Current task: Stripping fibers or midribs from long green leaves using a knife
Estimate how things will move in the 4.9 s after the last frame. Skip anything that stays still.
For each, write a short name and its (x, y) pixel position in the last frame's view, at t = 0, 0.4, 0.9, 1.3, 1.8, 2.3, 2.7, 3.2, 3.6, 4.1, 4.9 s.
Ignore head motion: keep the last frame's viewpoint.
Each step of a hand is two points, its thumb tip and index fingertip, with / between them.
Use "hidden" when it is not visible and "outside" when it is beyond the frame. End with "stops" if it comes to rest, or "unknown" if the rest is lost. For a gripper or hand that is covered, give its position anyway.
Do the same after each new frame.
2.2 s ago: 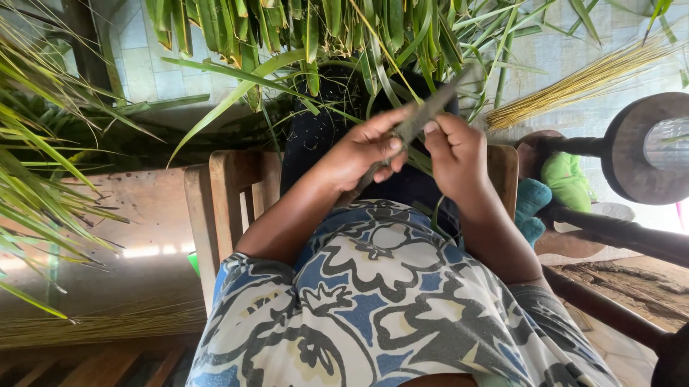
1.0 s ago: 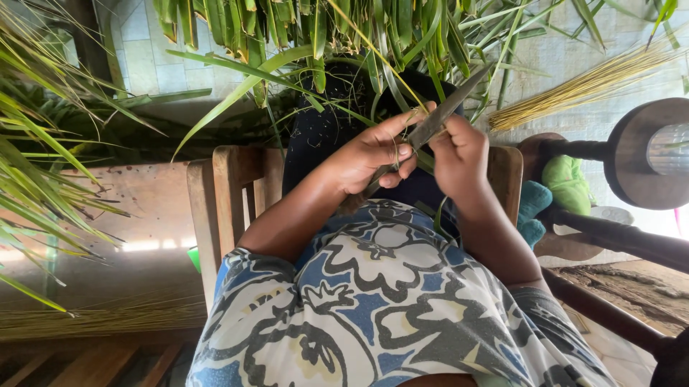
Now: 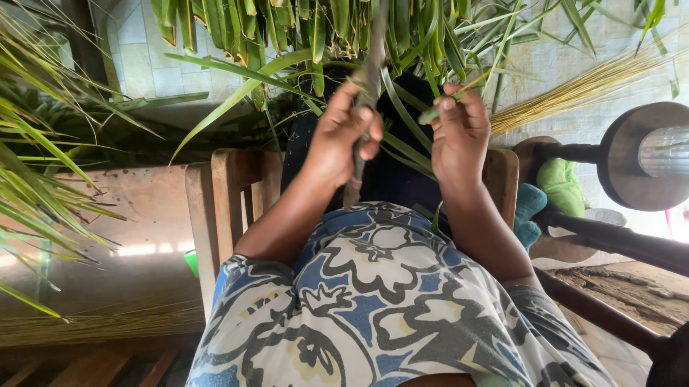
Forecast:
long steel knife: (368, 91) (397, 116) (410, 130) (389, 108) (394, 117) (407, 129) (360, 94) (398, 129) (383, 113) (396, 127) (393, 125)
thin yellow leaf midrib: (474, 82) (485, 146) (459, 175) (454, 205) (506, 187) (495, 178) (502, 198) (495, 210) (496, 206) (463, 204) (491, 164)
left hand: (366, 108)/(366, 69) (392, 129)/(398, 95) (401, 146)/(413, 107) (388, 122)/(397, 84) (387, 134)/(396, 84) (401, 140)/(411, 100) (363, 101)/(369, 65) (393, 139)/(407, 95) (375, 128)/(386, 83) (388, 140)/(403, 102) (385, 141)/(395, 106)
right hand: (446, 101)/(447, 90) (435, 112)/(428, 101) (428, 124)/(425, 119) (417, 136)/(414, 129) (451, 122)/(430, 125) (444, 120)/(426, 132) (445, 130)/(427, 141) (437, 135)/(424, 137) (439, 135)/(429, 138) (425, 142)/(423, 135) (442, 127)/(440, 118)

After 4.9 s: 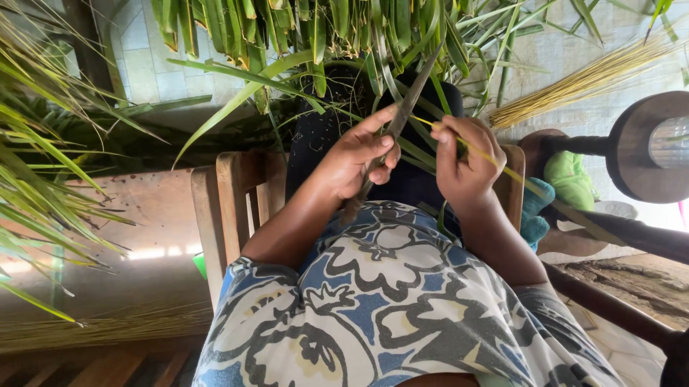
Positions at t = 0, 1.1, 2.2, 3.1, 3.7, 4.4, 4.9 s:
long steel knife: (396, 126) (419, 130) (430, 135) (371, 116) (400, 119) (404, 140) (400, 119)
long green palm leaf: hidden hidden hidden outside (426, 16) (263, 28) (385, 22)
left hand: (389, 142)/(398, 106) (418, 141)/(417, 119) (431, 139)/(430, 126) (373, 128)/(376, 97) (392, 131)/(400, 76) (392, 145)/(416, 110) (392, 134)/(404, 102)
right hand: (447, 128)/(444, 118) (552, 97)/(546, 98) (495, 115)/(494, 118) outside (449, 92)/(431, 95) (424, 113)/(425, 139) (418, 122)/(413, 144)

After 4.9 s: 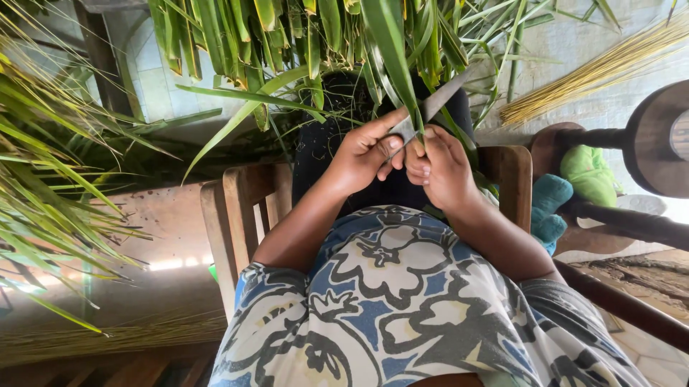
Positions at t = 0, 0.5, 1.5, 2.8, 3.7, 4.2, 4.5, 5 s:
long steel knife: (405, 129) (383, 106) (389, 115) (389, 107) (402, 118) (383, 105) (396, 119) (365, 94)
long green palm leaf: (385, 38) (371, 50) (392, 70) (398, 87) (404, 81) (395, 87) (404, 94) (379, 89)
left hand: (398, 144)/(408, 112) (379, 123)/(387, 93) (384, 125)/(390, 93) (387, 124)/(387, 85) (400, 135)/(405, 100) (384, 122)/(383, 87) (395, 135)/(397, 99) (365, 110)/(361, 75)
right hand: (423, 131)/(419, 153) (420, 153)/(413, 174) (422, 145)/(407, 143) (412, 142)/(407, 130) (425, 137)/(421, 139) (424, 155)/(419, 159) (420, 143)/(407, 142) (420, 169)/(410, 166)

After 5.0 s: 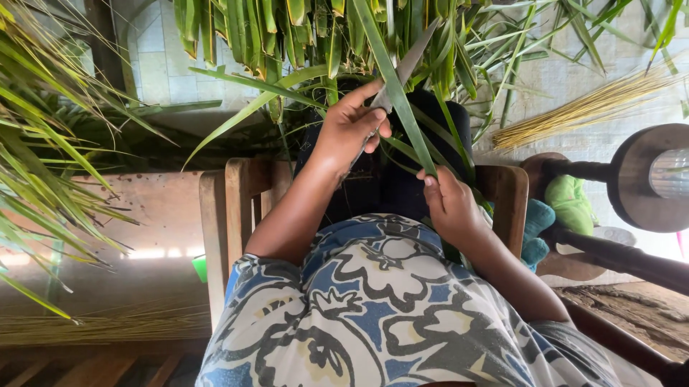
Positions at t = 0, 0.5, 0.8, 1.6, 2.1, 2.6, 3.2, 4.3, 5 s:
long steel knife: (383, 102) (405, 127) (393, 114) (390, 112) (394, 118) (390, 114) (366, 97) (391, 110) (321, 60)
long green palm leaf: (398, 99) (415, 108) (407, 104) (404, 109) (408, 117) (406, 115) (406, 131) (427, 137) (489, 153)
left hand: (382, 117)/(382, 83) (403, 141)/(408, 109) (390, 127)/(394, 97) (387, 126)/(390, 99) (391, 130)/(393, 102) (387, 128)/(391, 99) (366, 109)/(367, 80) (388, 124)/(393, 94) (324, 70)/(321, 41)
right hand: (430, 180)/(419, 176) (428, 155)/(416, 153) (435, 170)/(424, 168) (432, 162)/(423, 169) (424, 176)/(417, 172) (434, 171)/(421, 176) (447, 195)/(438, 204) (450, 173)/(442, 178) (490, 188)/(479, 196)

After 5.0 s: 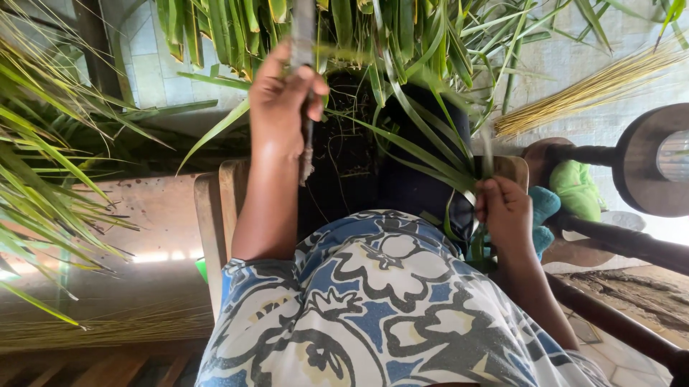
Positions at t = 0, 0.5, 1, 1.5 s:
long steel knife: (304, 59) (338, 94) (338, 108) (299, 97)
long green palm leaf: (484, 145) (475, 99) (413, 97) (381, 123)
left hand: (308, 70)/(303, 39) (342, 109)/(339, 79) (352, 124)/(351, 95) (326, 108)/(328, 111)
right hand: (487, 181)/(476, 189) (465, 107)/(473, 114) (399, 96)/(399, 97) (368, 126)/(366, 99)

